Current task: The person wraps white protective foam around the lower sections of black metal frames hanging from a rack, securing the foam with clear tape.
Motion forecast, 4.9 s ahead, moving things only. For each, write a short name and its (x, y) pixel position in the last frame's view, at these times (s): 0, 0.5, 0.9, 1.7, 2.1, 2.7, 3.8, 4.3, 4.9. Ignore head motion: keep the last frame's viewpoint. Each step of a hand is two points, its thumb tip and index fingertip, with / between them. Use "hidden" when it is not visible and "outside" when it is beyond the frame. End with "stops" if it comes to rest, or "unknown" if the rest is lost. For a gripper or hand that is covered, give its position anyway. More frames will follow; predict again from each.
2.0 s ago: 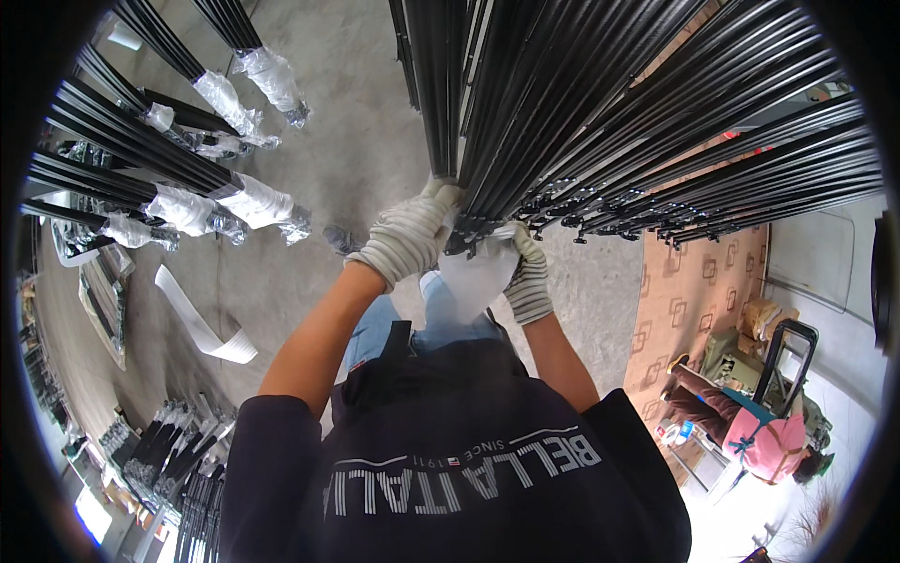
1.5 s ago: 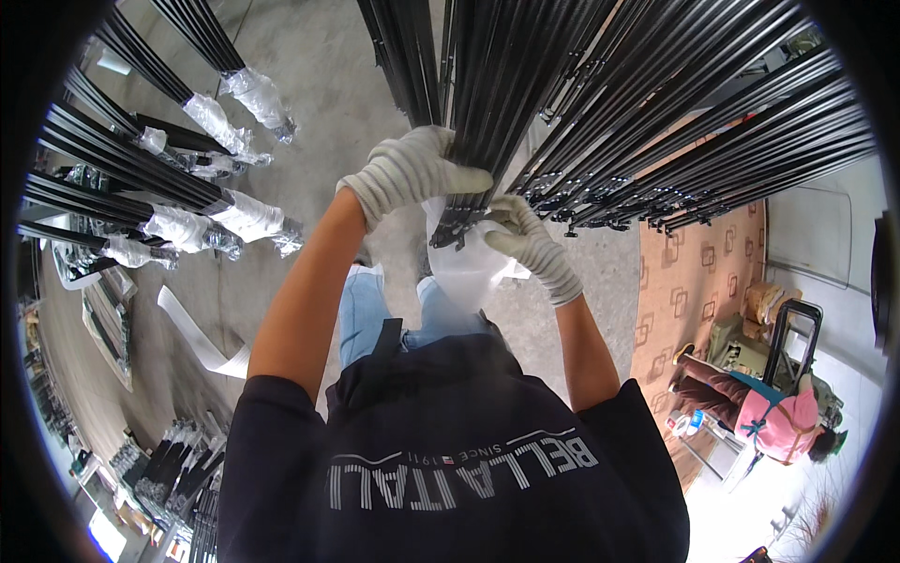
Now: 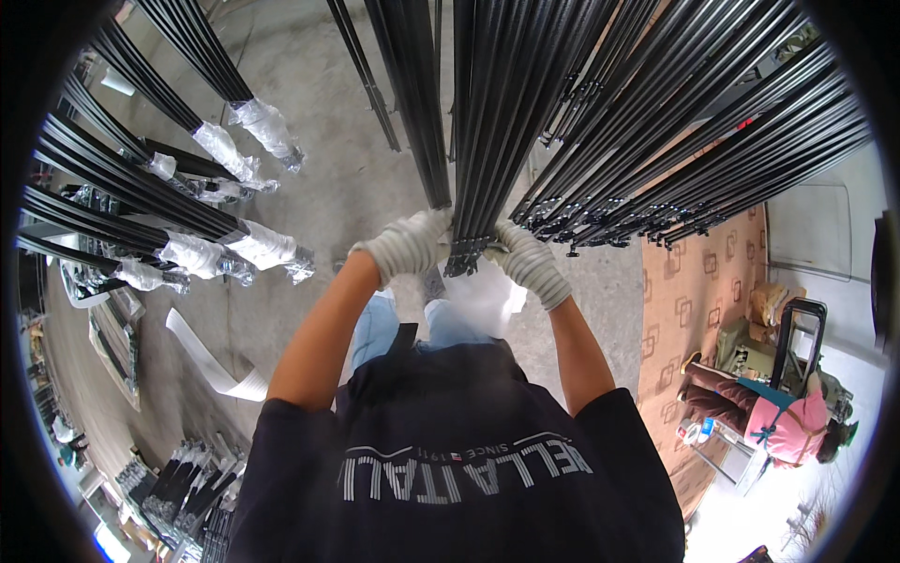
white foam strip: (478, 298) (471, 316) (461, 302) (471, 310) (472, 314) (477, 318) (494, 299) (486, 309) (549, 307)
bundle of black metal frames: (492, 127) (498, 117) (447, 104) (484, 137) (491, 140) (480, 144) (442, 114) (415, 103) (412, 117)
left hand: (452, 243)/(450, 220) (460, 243)/(470, 221) (470, 208)/(461, 194) (441, 251)/(443, 240) (444, 250)/(440, 231) (486, 243)/(453, 212) (471, 232)/(450, 198) (440, 237)/(413, 208) (420, 244)/(402, 236)
right hand: (484, 252)/(480, 230) (477, 248)/(475, 238) (470, 245)/(471, 236) (494, 242)/(492, 239) (502, 249)/(495, 245) (494, 253)/(491, 251) (497, 246)/(500, 243) (457, 254)/(455, 251) (434, 252)/(433, 243)

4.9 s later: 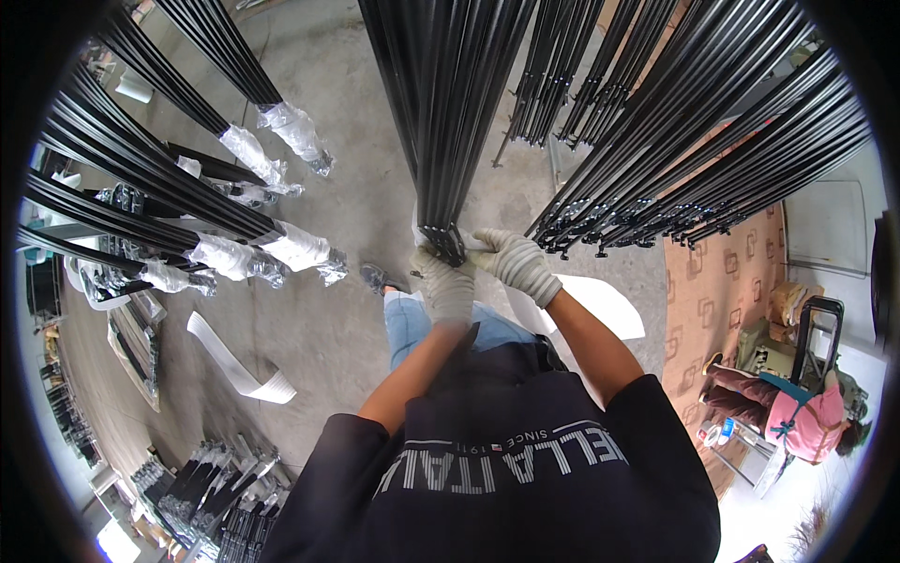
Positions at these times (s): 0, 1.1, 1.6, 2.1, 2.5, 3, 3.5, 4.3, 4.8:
white foam strip: (584, 304) (474, 296) (554, 309) (450, 285) (458, 290) (472, 282) (510, 268) (441, 254) (455, 268)
bundle of black metal frames: (447, 120) (462, 114) (483, 101) (519, 72) (599, 74) (607, 135) (603, 58) (544, 37) (554, 56)
left hand: (458, 244)/(439, 236) (446, 231)/(429, 206) (460, 299)/(446, 265) (425, 269)/(435, 260) (416, 288)/(425, 280) (493, 330)/(503, 306) (508, 313)/(506, 303) (389, 175)/(399, 168) (443, 139)/(446, 134)
right hand: (472, 252)/(470, 243) (467, 237)/(463, 239) (448, 326)/(445, 287) (430, 234)/(431, 217) (452, 241)/(455, 214) (472, 233)/(474, 201) (460, 215)/(463, 191) (448, 222)/(452, 197) (454, 237)/(456, 215)

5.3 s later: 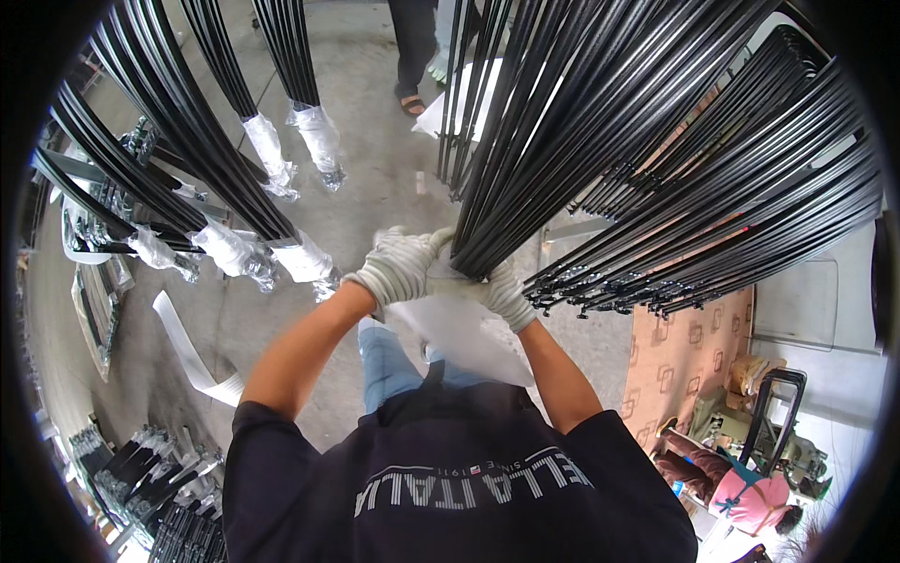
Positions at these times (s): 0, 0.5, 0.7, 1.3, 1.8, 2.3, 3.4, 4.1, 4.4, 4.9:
white foam strip: (457, 331) (424, 322) (377, 305) (457, 306) (414, 340) (426, 298) (450, 325) (479, 336) (496, 315) (488, 313)
bundle of black metal frames: (562, 141) (551, 128) (553, 129) (554, 139) (552, 127) (529, 125) (540, 118) (540, 118) (498, 86) (453, 69)
left hand: (447, 278)/(447, 235) (354, 336)/(351, 322) (313, 342)/(299, 333) (450, 280)/(453, 257) (456, 309)/(459, 294) (428, 252)/(424, 238) (510, 274)/(511, 270) (521, 292)/(531, 286) (473, 273)/(478, 266) (456, 305)/(465, 304)
right hand: (458, 276)/(458, 257) (460, 281)/(457, 257) (460, 275)/(459, 250) (475, 261)/(472, 241) (467, 294)/(462, 281) (464, 294)/(464, 278) (485, 257)/(481, 242) (506, 308)/(503, 291) (519, 341)/(523, 331) (512, 351)/(511, 329)

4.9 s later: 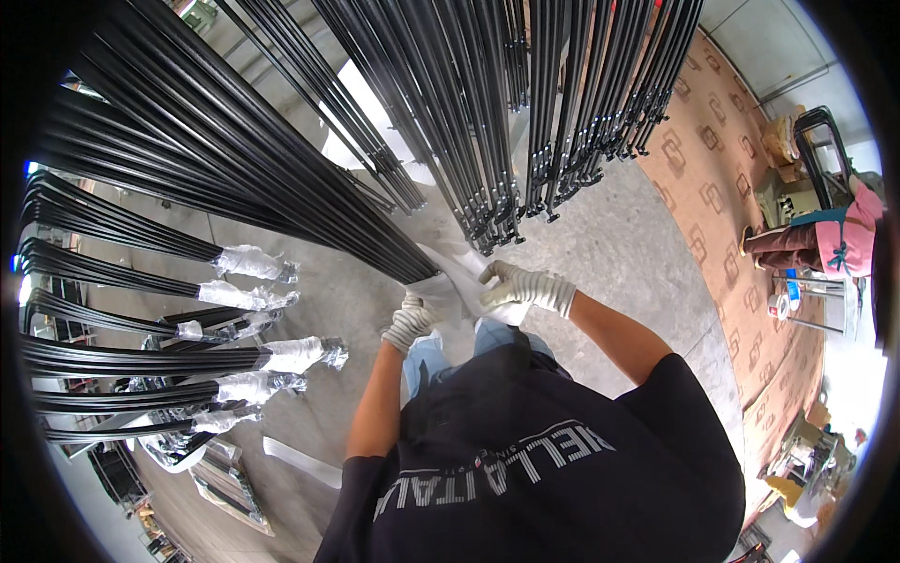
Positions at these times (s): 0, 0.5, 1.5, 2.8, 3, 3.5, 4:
white foam strip: (457, 286) (472, 296) (415, 264) (404, 345) (424, 297) (442, 306) (425, 308)
bundle of black metal frames: (246, 162) (280, 160) (265, 217) (240, 188) (289, 189) (258, 241) (258, 241)
left hand: (435, 296)/(445, 287) (452, 287)/(445, 262) (429, 298)/(422, 284) (372, 320)/(363, 318) (406, 237)/(398, 224) (460, 253)/(459, 235) (444, 267)/(446, 246)
right hand: (483, 311)/(479, 288) (514, 344)/(510, 337) (428, 275)/(427, 277) (380, 288)/(358, 254) (396, 247)/(384, 236) (450, 263)/(444, 233) (472, 274)/(461, 262)

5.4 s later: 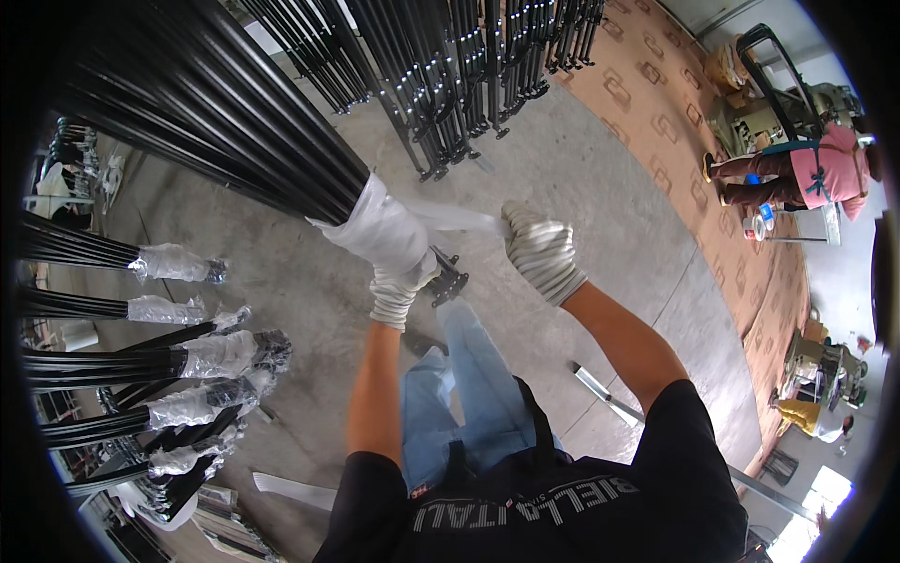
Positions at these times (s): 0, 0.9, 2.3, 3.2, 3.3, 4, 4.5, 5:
white foam strip: (391, 229) (434, 228) (482, 176) (403, 228) (401, 236) (396, 232) (381, 223) (350, 194)
bundle of black metal frames: (239, 120) (293, 163) (277, 134) (249, 162) (268, 152) (305, 109) (321, 63) (170, 166)
left hand: (432, 266)/(423, 241) (429, 255)/(429, 232) (466, 260)/(450, 217) (429, 272)/(398, 241) (431, 271)/(400, 242) (416, 282)/(400, 262) (400, 232)/(392, 216) (370, 191)/(374, 182)
right hand: (513, 232)/(510, 225) (415, 288)/(439, 272) (458, 258)/(462, 251) (463, 293)/(469, 275) (454, 317)/(460, 301) (338, 271)/(346, 268) (319, 252)/(318, 241) (351, 243)/(332, 232)

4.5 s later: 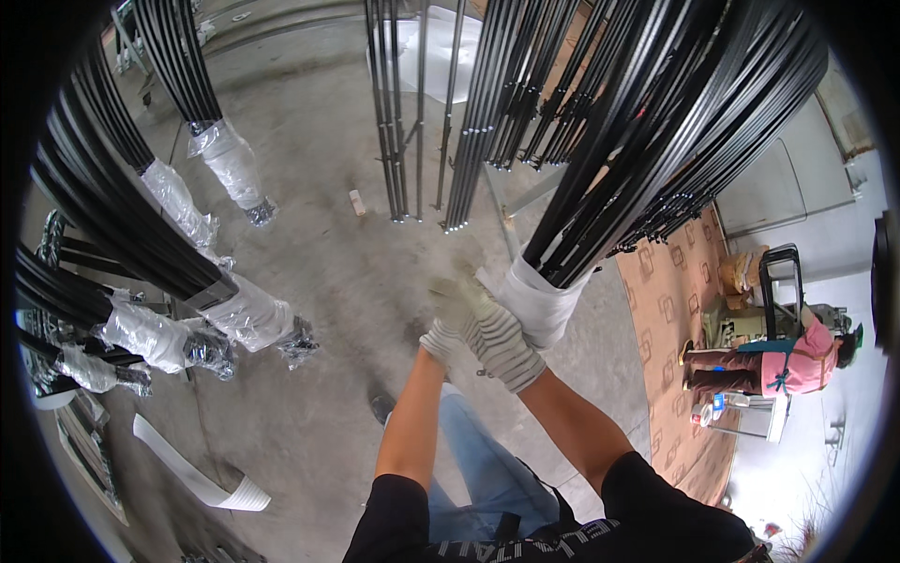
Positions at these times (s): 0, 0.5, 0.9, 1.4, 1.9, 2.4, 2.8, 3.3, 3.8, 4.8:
white foam strip: (537, 300) (509, 254) (522, 213) (479, 185) (491, 184) (525, 154) (494, 238) (482, 296) (481, 284) (499, 289)
bundle of black metal frames: (626, 162) (577, 136) (587, 139) (503, 128) (511, 134) (556, 105) (546, 95) (504, 110) (532, 97) (672, 106)
roll of clear tape: (357, 201) (357, 201) (357, 201) (357, 201) (383, 199) (422, 212) (441, 188) (672, 411) outside (451, 167)
left hand: (476, 302)/(475, 283) (469, 249)/(472, 242) (415, 241)/(416, 233) (368, 215)/(357, 206) (380, 227)/(374, 221) (390, 229)/(389, 226) (456, 259)/(443, 248) (431, 358)/(417, 342) (407, 347)/(399, 332) (479, 258)/(465, 263)
right hand: (462, 287)/(448, 272) (477, 295)/(469, 274) (451, 243)/(460, 239) (453, 253)/(456, 249) (458, 251)/(458, 245) (477, 222)/(470, 213) (462, 266)/(459, 250) (467, 342)/(457, 325) (461, 337)/(450, 314) (561, 250)/(552, 247)

